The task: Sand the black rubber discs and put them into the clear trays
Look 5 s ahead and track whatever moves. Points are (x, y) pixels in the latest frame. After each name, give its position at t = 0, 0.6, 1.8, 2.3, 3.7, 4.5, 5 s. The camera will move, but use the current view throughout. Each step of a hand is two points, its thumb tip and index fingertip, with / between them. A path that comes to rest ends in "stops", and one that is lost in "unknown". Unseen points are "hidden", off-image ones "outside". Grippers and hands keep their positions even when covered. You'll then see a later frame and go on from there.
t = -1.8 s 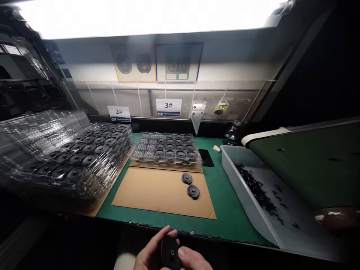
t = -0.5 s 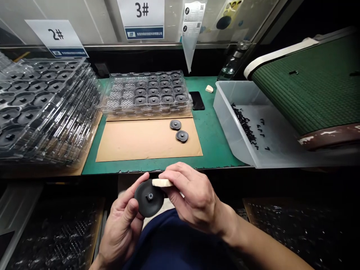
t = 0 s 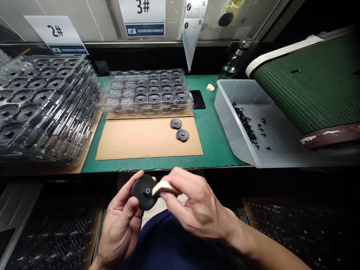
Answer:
black rubber disc: (146, 192) (146, 195) (141, 190) (143, 206) (136, 190) (144, 204) (147, 221)
cream sanding sponge: (164, 187) (165, 193) (155, 185) (147, 196) (146, 198) (152, 194) (142, 213)
left hand: (136, 193)/(138, 173) (132, 184)/(144, 174) (130, 187)/(137, 173) (136, 188)/(150, 197) (121, 187)/(131, 172) (133, 193)/(145, 188) (143, 193)/(154, 203)
right hand: (168, 191)/(164, 198) (167, 194)/(166, 203) (157, 191)/(158, 197) (155, 194)/(146, 193) (151, 198)/(160, 206) (156, 198)/(151, 193) (150, 211)/(142, 206)

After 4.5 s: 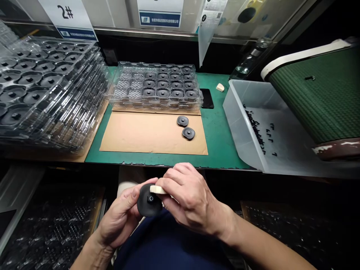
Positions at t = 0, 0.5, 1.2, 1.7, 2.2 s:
black rubber disc: (150, 200) (152, 216) (144, 184) (151, 192) (161, 184)
cream sanding sponge: (159, 190) (148, 208) (161, 179) (174, 181) (171, 203)
left hand: (139, 187)/(151, 183) (148, 188)/(160, 199) (138, 196)/(133, 169) (141, 200)/(142, 169) (159, 182)/(160, 166)
right hand: (164, 194)/(157, 188) (157, 207)/(149, 201) (163, 183)/(170, 192) (173, 170)/(168, 173) (170, 182)/(168, 195)

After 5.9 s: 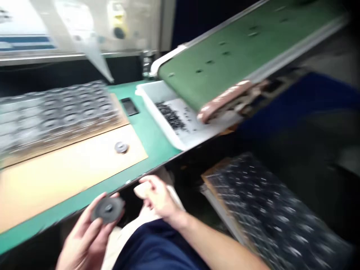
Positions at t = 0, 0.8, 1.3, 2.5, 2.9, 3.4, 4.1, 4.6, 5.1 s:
black rubber disc: hidden (39, 249) (30, 254) (54, 239) (47, 244) (40, 248) (46, 254) (41, 260) (32, 269)
cream sanding sponge: (142, 191) (95, 224) (109, 203) (112, 208) (100, 224) (98, 223) (95, 241) (96, 228) (92, 235)
right hand: (137, 191)/(138, 184) (95, 230)/(90, 230) (108, 204)/(112, 190) (107, 211)/(114, 206) (101, 228)/(97, 230) (99, 232)/(93, 235) (98, 238)/(92, 242) (99, 235)/(92, 235) (98, 235)/(89, 236)

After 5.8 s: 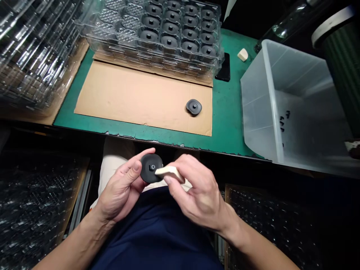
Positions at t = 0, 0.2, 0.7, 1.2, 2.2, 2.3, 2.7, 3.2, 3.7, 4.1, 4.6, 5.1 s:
black rubber disc: (151, 168) (156, 182) (153, 184) (148, 167) (142, 206) (147, 182) (135, 169) (141, 205) (145, 174) (147, 181) (167, 178) (170, 183)
cream sanding sponge: (169, 173) (164, 174) (160, 176) (166, 167) (141, 203) (155, 175) (157, 176) (137, 203) (160, 194) (162, 199) (186, 186) (193, 194)
left hand: (142, 161)/(153, 153) (147, 165)/(163, 163) (146, 168)/(159, 168) (142, 169)/(145, 153) (141, 176)/(157, 183) (139, 174)/(149, 167) (133, 179)/(129, 153) (140, 180)/(154, 182) (151, 179)/(149, 156) (156, 168)/(150, 168) (165, 188)/(162, 164) (173, 197)/(166, 168)
right hand: (172, 176)/(166, 174) (169, 178)/(161, 172) (166, 180)/(158, 176) (165, 173)/(169, 181) (154, 199)/(146, 193) (156, 185)/(155, 184) (155, 178)/(156, 183) (148, 200)/(139, 194) (164, 182)/(158, 190) (159, 187)/(163, 197) (179, 171)/(179, 181) (187, 177)/(180, 186)

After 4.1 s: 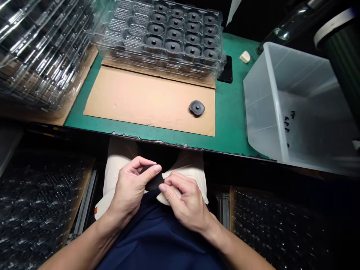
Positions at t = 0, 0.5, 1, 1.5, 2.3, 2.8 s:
black rubber disc: (153, 178) (172, 176) (175, 180) (183, 180) (191, 181) (187, 175)
cream sanding sponge: (167, 197) (191, 184) (198, 192) (204, 196) (220, 177) (218, 182)
left hand: (161, 166)/(156, 166) (170, 185)/(167, 163) (179, 193)/(171, 167) (191, 189)/(177, 168) (198, 192)/(184, 166) (194, 187)/(179, 160)
right hand: (164, 185)/(168, 195) (183, 169)/(184, 180) (192, 175)/(185, 184) (200, 180)/(189, 186) (216, 181)/(214, 170) (213, 180)/(208, 175)

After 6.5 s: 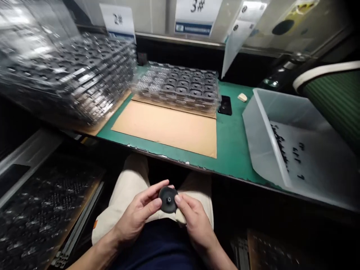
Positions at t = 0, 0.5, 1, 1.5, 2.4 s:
black rubber disc: (168, 200) (146, 192) (151, 192) (150, 194) (148, 195)
cream sanding sponge: (181, 216) (172, 194) (171, 199) (167, 207) (173, 201)
left hand: (161, 196)/(167, 182) (145, 198)/(148, 180) (149, 203)/(149, 178) (148, 206)/(148, 180) (144, 204)/(148, 180)
right hand: (175, 194)/(174, 209) (172, 187)/(171, 184) (168, 208)/(165, 199) (167, 208)/(166, 206) (172, 211)/(166, 199)

